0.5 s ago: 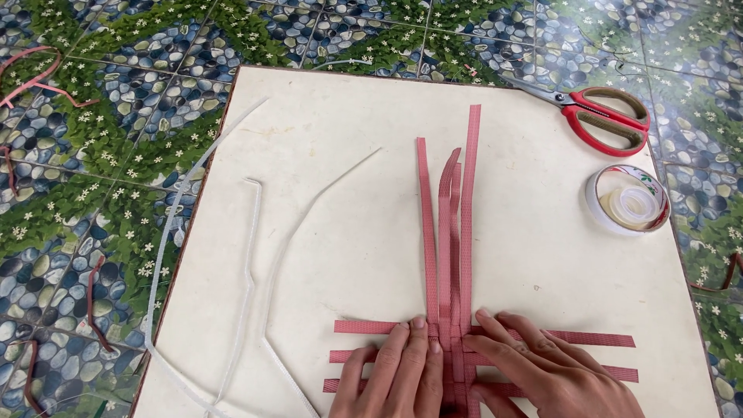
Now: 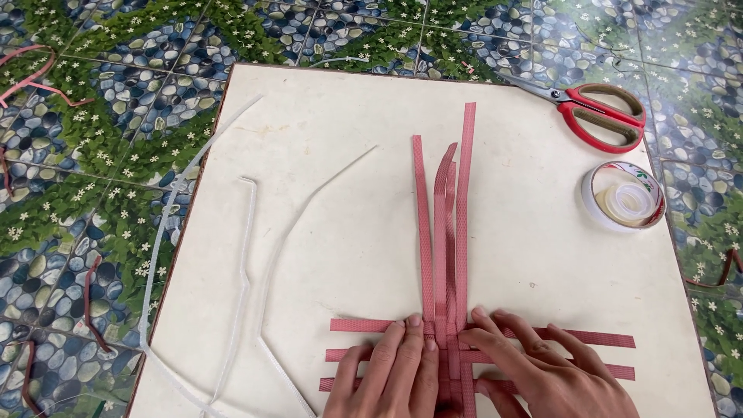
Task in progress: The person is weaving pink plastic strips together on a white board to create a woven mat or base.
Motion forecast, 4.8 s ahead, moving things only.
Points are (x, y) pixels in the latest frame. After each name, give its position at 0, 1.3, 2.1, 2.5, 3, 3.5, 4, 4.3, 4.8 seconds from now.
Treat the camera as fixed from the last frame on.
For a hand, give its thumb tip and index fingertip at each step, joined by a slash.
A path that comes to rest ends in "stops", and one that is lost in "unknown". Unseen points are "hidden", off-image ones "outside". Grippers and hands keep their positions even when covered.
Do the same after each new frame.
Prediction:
left hand: (425, 343)/(428, 345) (415, 356)/(423, 347) (402, 344)/(419, 347) (414, 350)/(419, 346) (404, 347)/(418, 344) (409, 341)/(423, 342) (397, 345)/(416, 342) (431, 382)/(422, 335) (432, 384)/(421, 339)
right hand: (503, 379)/(471, 328) (505, 374)/(472, 315) (495, 374)/(466, 320) (496, 375)/(469, 318) (484, 367)/(469, 318) (494, 362)/(471, 318) (496, 362)/(473, 318) (485, 377)/(465, 312) (473, 386)/(461, 310)

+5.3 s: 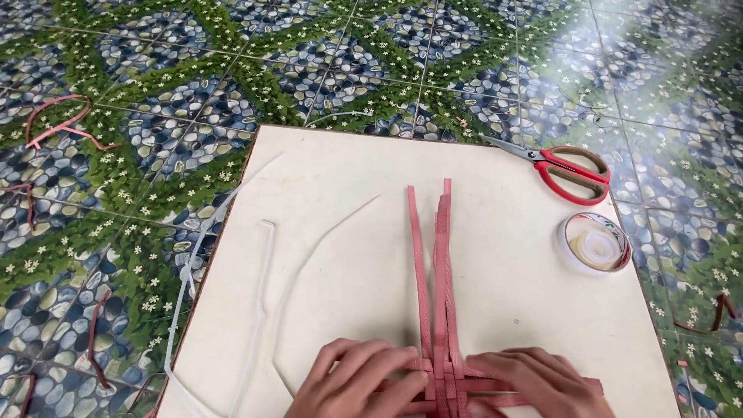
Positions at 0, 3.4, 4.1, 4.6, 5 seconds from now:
woven pink plastic strips: (442, 362) (439, 381) (446, 369) (446, 368) (450, 384)
left hand: (435, 383)/(417, 377) (419, 373)/(406, 360) outside/(428, 354) outside/(431, 350) outside/(434, 359)

